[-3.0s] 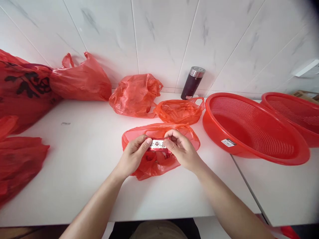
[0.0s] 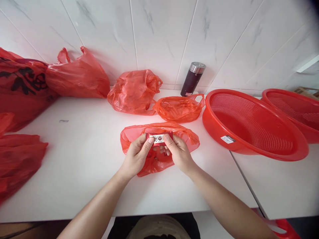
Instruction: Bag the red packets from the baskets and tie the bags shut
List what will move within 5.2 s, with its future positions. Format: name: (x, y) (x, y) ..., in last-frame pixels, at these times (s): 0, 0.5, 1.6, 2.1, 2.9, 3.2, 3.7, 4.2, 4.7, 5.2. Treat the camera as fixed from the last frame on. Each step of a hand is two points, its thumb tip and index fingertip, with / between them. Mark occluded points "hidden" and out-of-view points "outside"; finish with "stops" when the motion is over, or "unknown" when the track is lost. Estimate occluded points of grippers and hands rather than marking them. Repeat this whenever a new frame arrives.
red plastic bag of packets: (159, 153) (157, 148) (156, 154) (156, 154) (156, 154) (156, 154) (155, 147) (157, 150) (159, 152) (160, 149)
red packet with white label: (159, 139) (162, 145) hidden hidden hidden hidden hidden hidden hidden hidden
pink packet with gold ends: hidden hidden (158, 142) (158, 149) (151, 148) (153, 143) hidden hidden hidden hidden
left hand: (154, 138)/(160, 145) (152, 148)/(152, 147) (154, 149)/(152, 154) (157, 151)/(156, 159) (149, 140)/(149, 154) (149, 138)/(155, 146) (146, 174)/(150, 160) (138, 183)/(145, 172) (146, 180)/(147, 162) (155, 149)/(156, 154)
right hand: (164, 135)/(156, 144) (169, 133)/(170, 132) (163, 135)/(169, 145) (160, 139)/(165, 152) (163, 147)/(154, 153) (163, 141)/(161, 141) (156, 149)/(152, 148) (150, 162)/(148, 164) (161, 139)/(160, 142) (163, 136)/(169, 148)

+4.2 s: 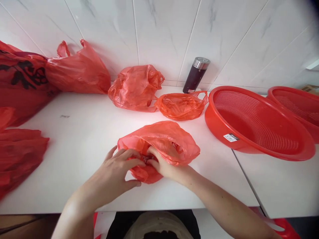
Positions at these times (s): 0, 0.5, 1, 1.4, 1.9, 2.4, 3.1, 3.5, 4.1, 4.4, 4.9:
dark red packet with checkered ends: hidden (156, 146) (159, 142) (160, 142) (159, 144) (158, 135) (160, 136) (159, 136) (161, 139) (163, 137) (160, 141)
left hand: (138, 179)/(146, 168) (147, 177)/(148, 158) (157, 146)/(157, 151) (159, 147)/(158, 152) (149, 137)/(149, 162) (150, 135)/(148, 145) (152, 135)/(151, 143) (156, 140)/(161, 142) (159, 142)/(159, 150) (155, 138)/(158, 150) (152, 188)/(155, 160)
right hand: (151, 159)/(148, 160) (162, 136)/(161, 139) (164, 133)/(171, 145) (165, 132)/(170, 146) (156, 154)/(169, 154) (171, 133)/(166, 133) (166, 132)/(159, 136) (166, 133)/(159, 140) (167, 132)/(161, 139) (168, 130)/(164, 137) (173, 126)/(169, 126)

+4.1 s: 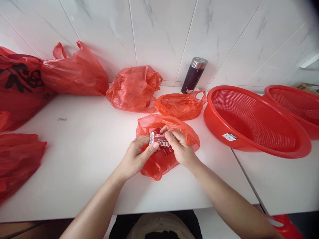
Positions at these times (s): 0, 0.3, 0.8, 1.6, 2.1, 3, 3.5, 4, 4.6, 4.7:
red plastic bag of packets: (163, 147) (163, 147) (161, 148) (177, 169) hidden hidden hidden (190, 169) (159, 163) (160, 163)
left hand: (159, 143)/(159, 151) (155, 139)/(158, 152) (153, 190)/(155, 162) (152, 157)/(152, 153) unknown
right hand: (167, 133)/(161, 140) (168, 131)/(164, 139) (172, 127)/(169, 126) (195, 129)/(196, 103) (263, 32)/(257, 12) unknown

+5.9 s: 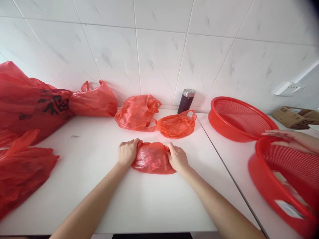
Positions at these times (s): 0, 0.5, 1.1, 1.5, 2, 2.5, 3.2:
red plastic bag of packets: (153, 158) (152, 160) (145, 155) (152, 157) (133, 156) (95, 167) (34, 184)
left hand: (139, 144)/(138, 146) (135, 144)/(135, 145) (117, 137)/(120, 145) (148, 151)/(150, 144) (136, 143)/(133, 144) unknown
right hand: (171, 153)/(168, 151) (165, 154)/(172, 154) (170, 146)/(174, 153) (172, 146)/(174, 145) (172, 148)/(175, 145) (170, 149)/(174, 146) (169, 150)/(172, 147)

